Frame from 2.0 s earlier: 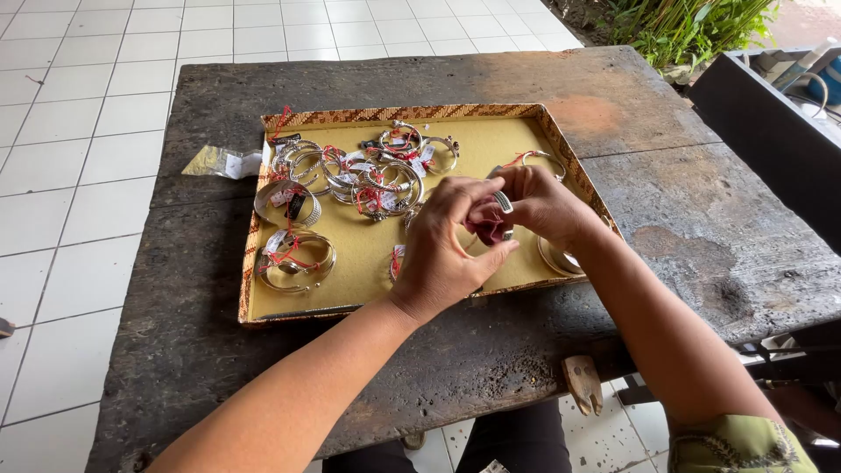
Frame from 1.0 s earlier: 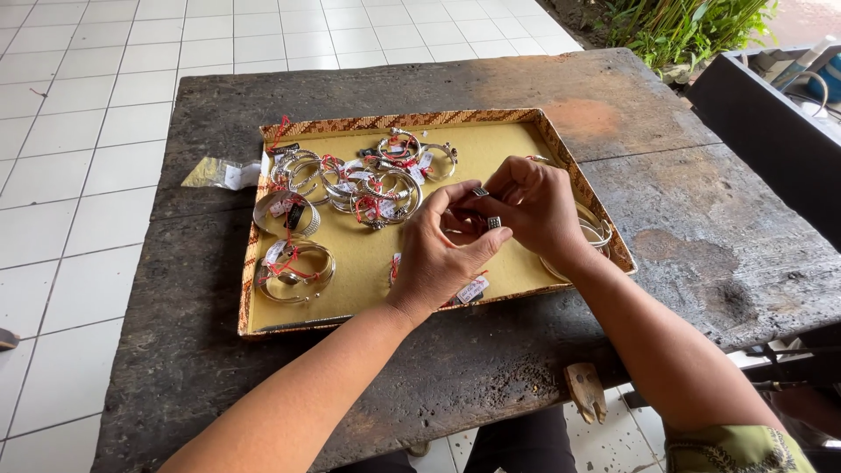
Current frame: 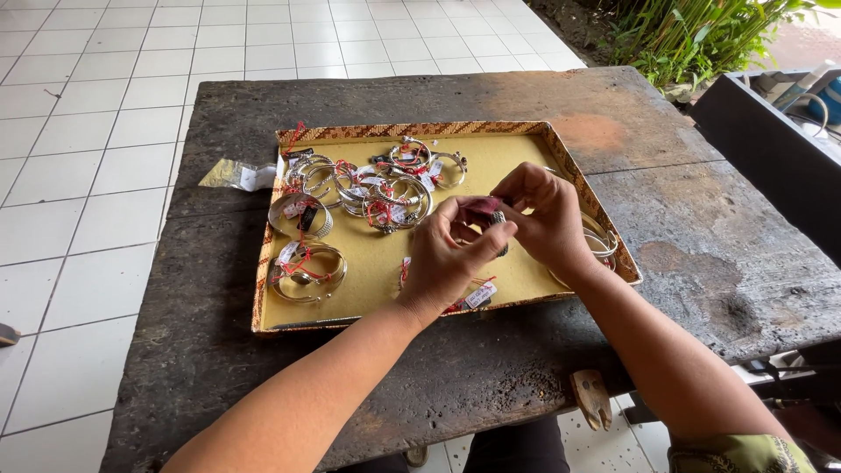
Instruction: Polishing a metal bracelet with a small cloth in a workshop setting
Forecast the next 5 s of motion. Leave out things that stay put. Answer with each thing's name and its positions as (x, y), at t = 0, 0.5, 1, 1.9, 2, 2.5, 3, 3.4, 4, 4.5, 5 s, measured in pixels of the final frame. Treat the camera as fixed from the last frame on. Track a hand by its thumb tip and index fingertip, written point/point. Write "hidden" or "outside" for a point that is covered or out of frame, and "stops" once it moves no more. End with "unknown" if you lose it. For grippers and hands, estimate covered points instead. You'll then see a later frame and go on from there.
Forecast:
maroon polishing cloth: (484, 209) (482, 225) (481, 211) (498, 207) (481, 206) (489, 216) (510, 213) (521, 210) (506, 202) (496, 212) (481, 207)
left hand: (515, 221)/(489, 208) (516, 245)/(495, 195) (517, 231)/(490, 197) (498, 211)/(488, 214) (507, 218)/(484, 205) (521, 239)/(488, 183) (520, 237)/(484, 180) (528, 242)/(490, 186) (534, 246)/(499, 187) (522, 240)/(496, 206) (506, 229)/(490, 202)
right hand: (486, 204)/(493, 195) (476, 217)/(492, 209) (481, 203)/(492, 192) (481, 204)/(483, 200) (478, 204)/(482, 193) (476, 220)/(482, 212) (489, 211)/(494, 205) (500, 204)/(514, 199) (485, 198)/(498, 196) (483, 213)/(496, 198) (475, 207)/(482, 198)

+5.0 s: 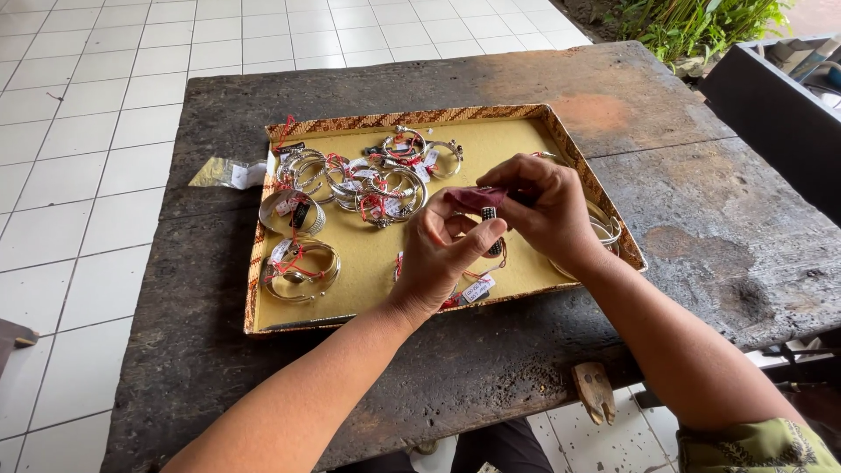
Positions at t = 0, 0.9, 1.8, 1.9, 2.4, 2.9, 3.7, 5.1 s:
patterned silver cuff bracelet: (485, 222) (491, 213) (494, 220) (487, 216) (492, 217) (484, 228) (484, 226) (501, 214)
maroon polishing cloth: (478, 200) (480, 215) (480, 228) (478, 220) (479, 220) (476, 203) (478, 206) (496, 225)
left hand: (504, 223)/(488, 194) (519, 235)/(485, 183) (520, 244)/(493, 196) (508, 236)/(481, 197) (516, 239)/(486, 192) (499, 210)/(482, 210) (503, 212)/(482, 196) (520, 242)/(500, 181)
right hand: (472, 199)/(479, 190) (465, 211)/(471, 204) (468, 230)/(473, 224) (466, 221)/(478, 225) (462, 224)/(464, 223) (476, 207)/(474, 208) (476, 208)/(474, 215) (471, 217)/(486, 209)

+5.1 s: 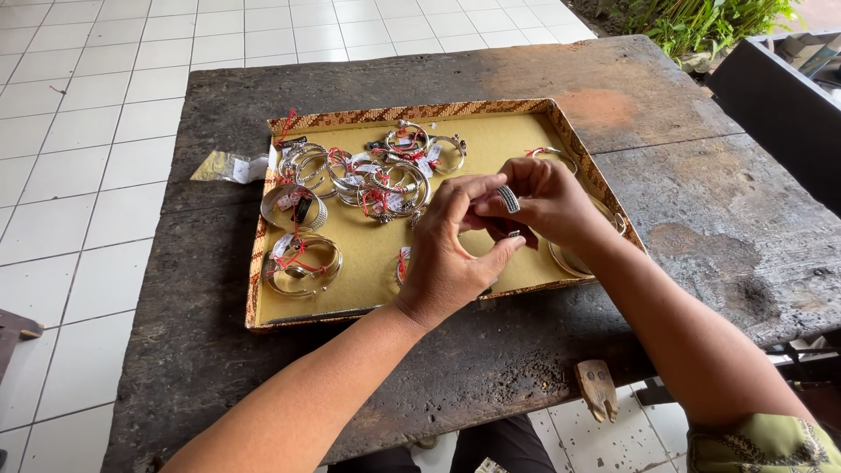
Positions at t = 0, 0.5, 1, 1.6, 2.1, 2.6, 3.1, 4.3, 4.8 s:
maroon polishing cloth: (499, 221) (518, 246) (474, 206) (475, 210) (514, 237) (507, 242) (508, 244) (516, 259) (501, 226)
left hand: (523, 239)/(504, 176) (521, 237)/(516, 185) (519, 232)/(489, 172) (511, 227)/(488, 170) (517, 231)/(509, 174) (507, 225)/(503, 168) (510, 228)/(504, 173) (507, 230)/(527, 192) (511, 229)/(496, 172)
right hand: (474, 213)/(489, 205) (474, 226)/(480, 224) (475, 197)/(493, 201) (464, 212)/(484, 216) (465, 225)/(476, 221) (470, 210)/(479, 221) (463, 206)/(478, 216) (469, 222)/(473, 220) (457, 205)/(480, 221)

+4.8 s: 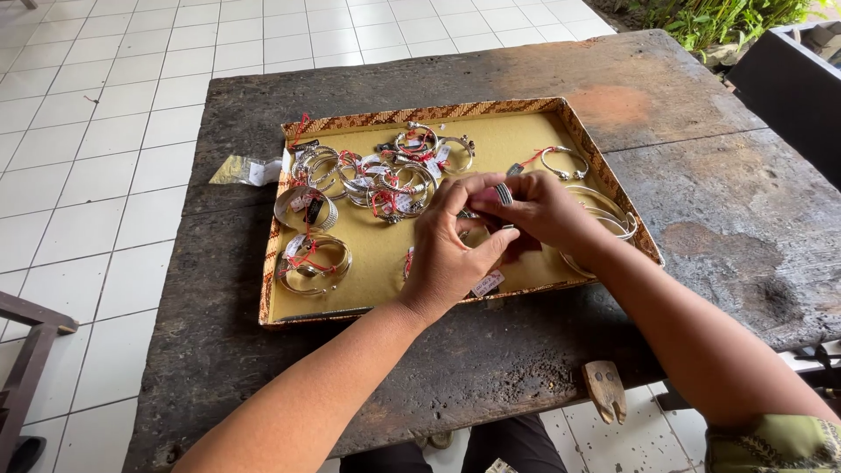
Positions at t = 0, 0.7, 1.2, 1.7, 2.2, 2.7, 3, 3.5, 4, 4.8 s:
patterned silver cuff bracelet: (499, 206) (488, 206) (516, 218) (519, 227) (498, 211) (464, 199) (482, 204) (501, 210) (491, 225) (491, 230)
maroon polishing cloth: (509, 226) (501, 214) (518, 256) (521, 250) (488, 213) (520, 217) (509, 202) (493, 213) (497, 210) (503, 209)
left hand: (517, 230)/(501, 173) (506, 214)/(482, 177) (507, 229)/(529, 193) (517, 245)/(528, 205) (519, 232)/(502, 179) (497, 215)/(471, 162) (509, 215)/(488, 174) (521, 237)/(499, 183) (502, 204)/(501, 197) (502, 206)/(497, 189)
right hand: (464, 206)/(488, 221) (464, 199)/(486, 210) (484, 220)/(483, 219) (482, 226)/(491, 223) (473, 219)/(487, 222) (492, 199)/(495, 206) (496, 183)/(498, 184) (477, 211)/(493, 204) (500, 189)/(495, 185) (498, 196)/(497, 184)

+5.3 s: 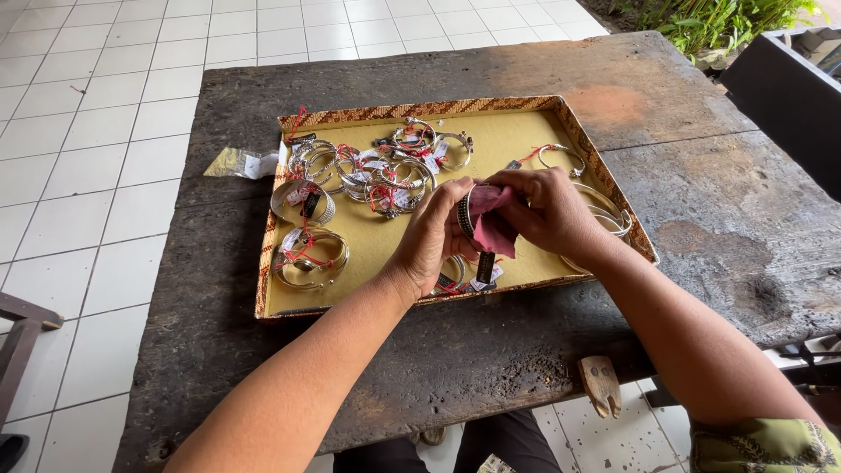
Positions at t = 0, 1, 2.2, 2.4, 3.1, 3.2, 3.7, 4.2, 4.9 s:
patterned silver cuff bracelet: (468, 217) (455, 211) (459, 208) (459, 208) (458, 205) (457, 205) (452, 209) (478, 204) (472, 231)
maroon polishing cloth: (491, 218) (477, 225) (476, 236) (481, 222) (502, 189) (512, 178) (470, 234) (513, 187) (493, 239)
left hand: (466, 183)/(484, 191) (453, 173)/(475, 186) (446, 170)/(470, 177) (466, 175)/(483, 184) (438, 165)/(467, 190) (432, 161)/(460, 187) (433, 167)/(454, 189) (468, 177)/(487, 193) (479, 230)/(486, 240)
right hand: (499, 194)/(486, 190) (463, 217)/(472, 220) (468, 235)/(470, 233) (482, 215)/(488, 225) (501, 173)/(488, 163) (509, 165)/(498, 149) (467, 231)/(450, 219) (488, 200)/(494, 215) (492, 227)/(456, 205)

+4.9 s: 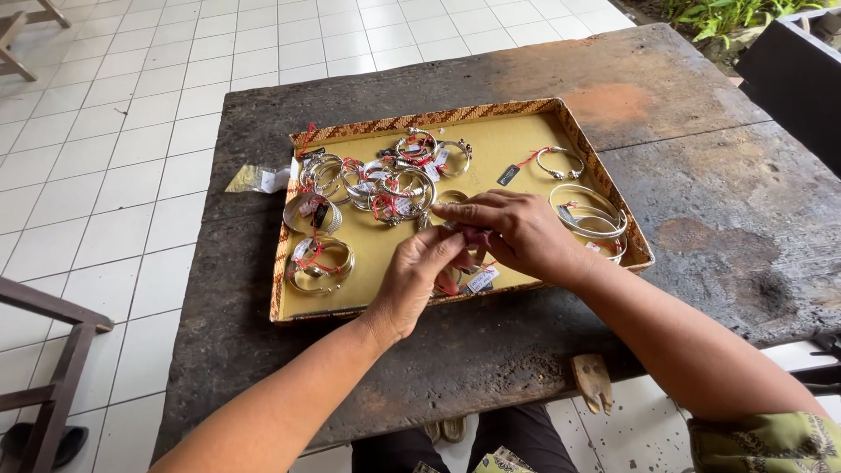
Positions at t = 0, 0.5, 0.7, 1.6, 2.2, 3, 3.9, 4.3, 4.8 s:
patterned silver cuff bracelet: (456, 234) (466, 240) (460, 238) (468, 233) (456, 230) hidden (469, 246) (474, 238) (475, 240)
maroon polishing cloth: (476, 240) (478, 227) (472, 229) (482, 222) (475, 213) (465, 198) (483, 214) (490, 220) (492, 221)
left hand: (461, 232)/(471, 242) (469, 254)/(471, 268) (461, 247)/(469, 258) (463, 253)/(463, 265) (466, 246)/(472, 262) (467, 255)/(471, 270) stops
right hand: (475, 229)/(440, 210) (462, 228)/(445, 223) (459, 218)/(436, 210) (494, 232)/(442, 215) (454, 232)/(436, 205) (455, 237)/(427, 209) (460, 236)/(440, 202) (466, 214)/(434, 212) (467, 222)/(436, 220)

